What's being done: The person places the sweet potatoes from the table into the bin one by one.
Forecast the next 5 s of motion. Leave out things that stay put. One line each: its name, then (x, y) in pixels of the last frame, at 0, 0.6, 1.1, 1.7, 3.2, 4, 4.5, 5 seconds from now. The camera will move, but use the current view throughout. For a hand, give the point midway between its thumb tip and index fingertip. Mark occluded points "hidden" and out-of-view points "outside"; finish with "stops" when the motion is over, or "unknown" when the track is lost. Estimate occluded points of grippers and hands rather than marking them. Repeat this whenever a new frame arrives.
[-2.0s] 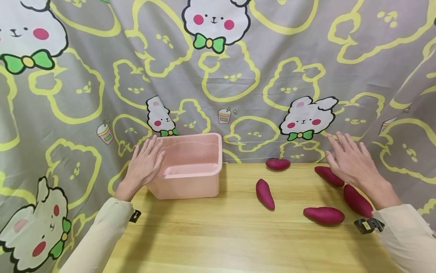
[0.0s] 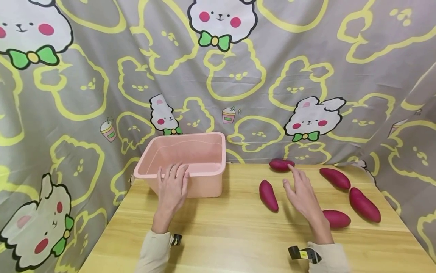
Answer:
purple sweet potato: (268, 196) (268, 196) (266, 195) (267, 195) (265, 184) (259, 174) (252, 167) (244, 162)
right hand: (288, 173) (269, 185) (265, 191) (267, 192) (265, 181) (258, 171) (252, 165) (243, 160)

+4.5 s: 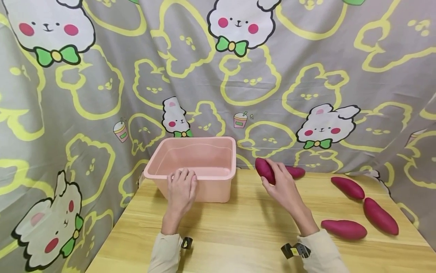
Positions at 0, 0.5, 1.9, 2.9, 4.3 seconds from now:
purple sweet potato: (266, 171) (259, 166) (232, 160) (215, 162) hidden
right hand: (266, 169) (257, 164) (231, 159) (215, 162) (215, 169)

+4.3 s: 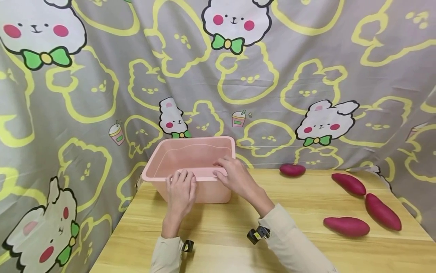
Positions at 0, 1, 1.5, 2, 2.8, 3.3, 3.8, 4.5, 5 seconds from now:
right hand: (214, 170) (248, 183) (271, 187) (287, 189) (313, 191) (325, 204) (336, 219) (343, 228) (342, 228)

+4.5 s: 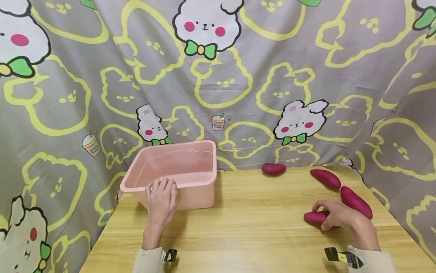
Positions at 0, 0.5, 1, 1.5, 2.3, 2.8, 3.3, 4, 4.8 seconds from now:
long purple sweet potato: (322, 220) (321, 219) (313, 212) (304, 206) (294, 200) (284, 197) (276, 191) (265, 183) (251, 176)
right hand: (320, 222) (319, 221) (310, 215) (301, 208) (289, 202) (280, 197) (273, 189) (261, 183) (247, 176)

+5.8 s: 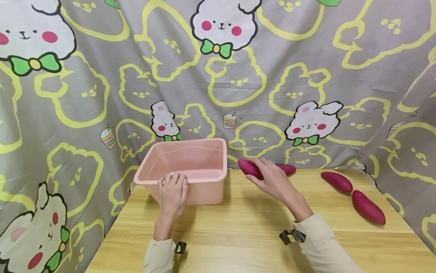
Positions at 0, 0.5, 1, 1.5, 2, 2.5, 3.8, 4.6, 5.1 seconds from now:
long purple sweet potato: (253, 170) (249, 166) (243, 163) (236, 159) (227, 156) (219, 153) (204, 161) (205, 166) hidden
right hand: (248, 170) (244, 166) (238, 162) (231, 158) (223, 155) (214, 153) (200, 161) (200, 166) (204, 168)

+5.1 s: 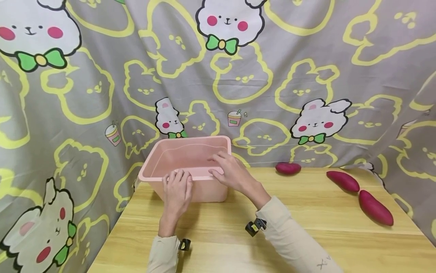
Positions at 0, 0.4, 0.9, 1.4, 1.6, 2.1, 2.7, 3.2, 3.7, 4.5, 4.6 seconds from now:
right hand: (208, 166) (214, 166) (231, 163) (249, 162) (256, 161) (270, 158) (284, 166) (286, 170) stops

